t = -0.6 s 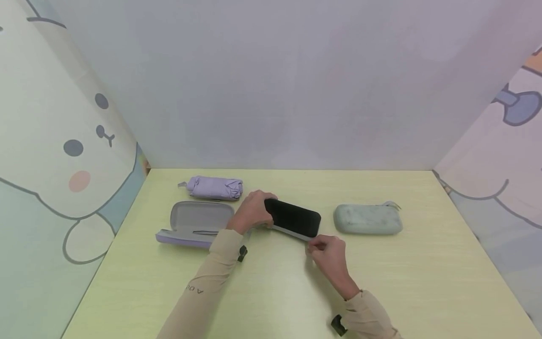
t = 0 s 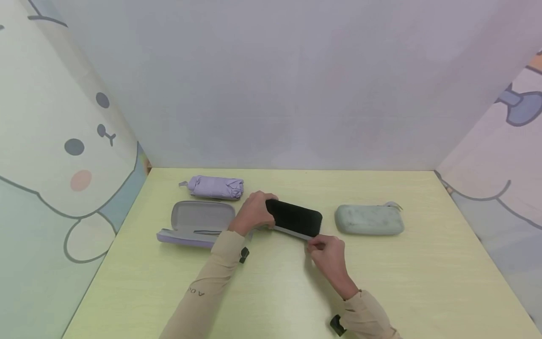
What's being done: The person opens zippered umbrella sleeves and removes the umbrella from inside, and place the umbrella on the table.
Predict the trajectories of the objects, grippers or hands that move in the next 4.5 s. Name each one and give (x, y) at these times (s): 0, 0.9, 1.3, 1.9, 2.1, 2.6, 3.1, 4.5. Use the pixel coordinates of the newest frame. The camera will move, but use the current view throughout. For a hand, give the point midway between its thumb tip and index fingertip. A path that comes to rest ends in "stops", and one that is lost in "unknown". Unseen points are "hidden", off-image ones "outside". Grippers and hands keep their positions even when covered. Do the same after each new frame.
right hand: (311, 249) (311, 249) (311, 248) (309, 247) (308, 247) (306, 245) (303, 245) (292, 241)

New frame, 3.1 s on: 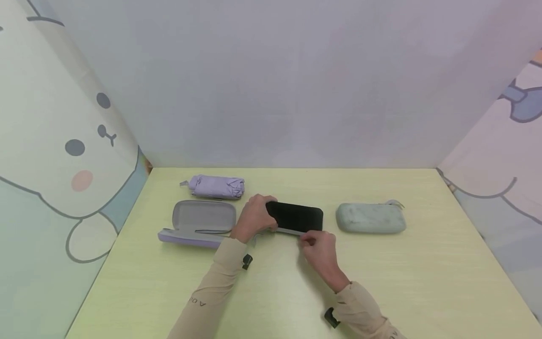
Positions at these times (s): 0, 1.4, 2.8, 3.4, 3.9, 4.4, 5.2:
right hand: (304, 244) (293, 240) (278, 241) (279, 241) (286, 241) (302, 235) (313, 223)

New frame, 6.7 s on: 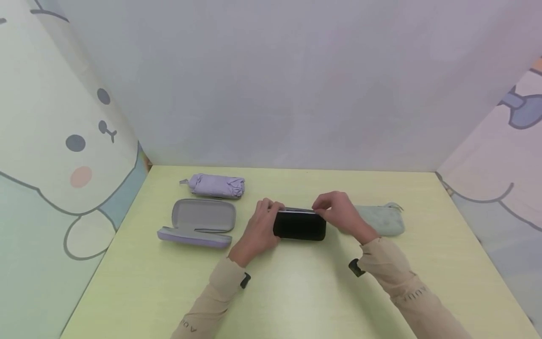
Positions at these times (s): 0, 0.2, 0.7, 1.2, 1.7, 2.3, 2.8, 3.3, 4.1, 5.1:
black zippered umbrella case: (297, 224) (298, 225) (298, 226) (298, 229) (298, 231) (297, 237) (296, 237) (295, 238) (294, 237) (290, 231)
black folded umbrella: hidden hidden hidden (293, 213) (293, 213) (292, 219) (293, 219) (294, 218) (293, 219) (298, 201)
left hand: (281, 225) (280, 227) (279, 227) (277, 230) (277, 233) (275, 244) (271, 249) (271, 247) (270, 248) (266, 245)
right hand: (316, 212) (315, 213) (307, 214) (305, 213) (299, 216) (303, 223) (308, 222) (312, 220) (310, 225) (321, 207)

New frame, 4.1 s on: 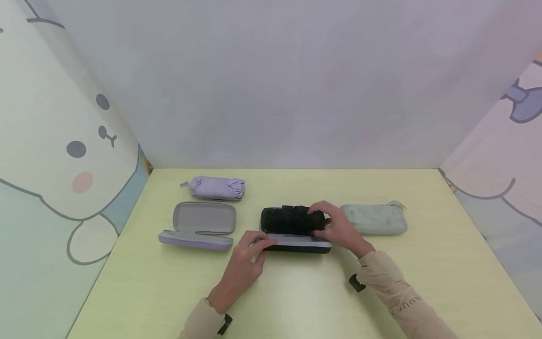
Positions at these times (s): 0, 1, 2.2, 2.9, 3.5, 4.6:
black folded umbrella: (294, 219) (298, 201) (289, 189) stops
left hand: (270, 250) (266, 247) (263, 252) (264, 252) (263, 255) (289, 252)
right hand: (310, 226) (321, 207) (305, 190) (306, 189) (309, 188) (325, 185)

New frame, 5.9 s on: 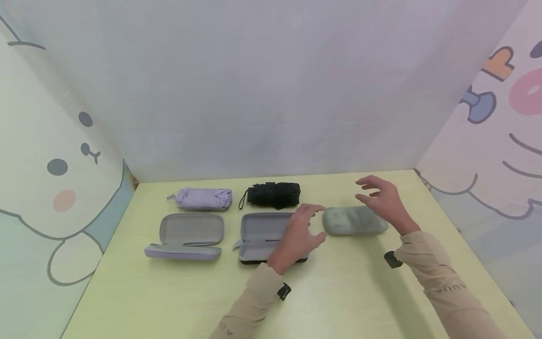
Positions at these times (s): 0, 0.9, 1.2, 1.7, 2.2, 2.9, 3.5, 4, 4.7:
left hand: (327, 223) (344, 222) stops
right hand: (359, 190) (382, 203) (385, 205) (383, 206) (382, 207) (380, 207) (381, 207) (384, 208) (388, 210)

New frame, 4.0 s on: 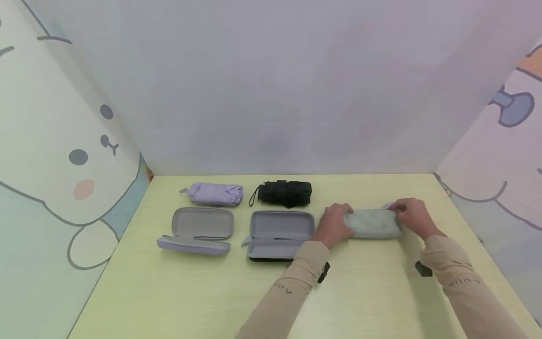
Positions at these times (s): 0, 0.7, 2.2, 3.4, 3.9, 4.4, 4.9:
right hand: (399, 212) (404, 215) (411, 223) (417, 234) (417, 237) (416, 241) (416, 244)

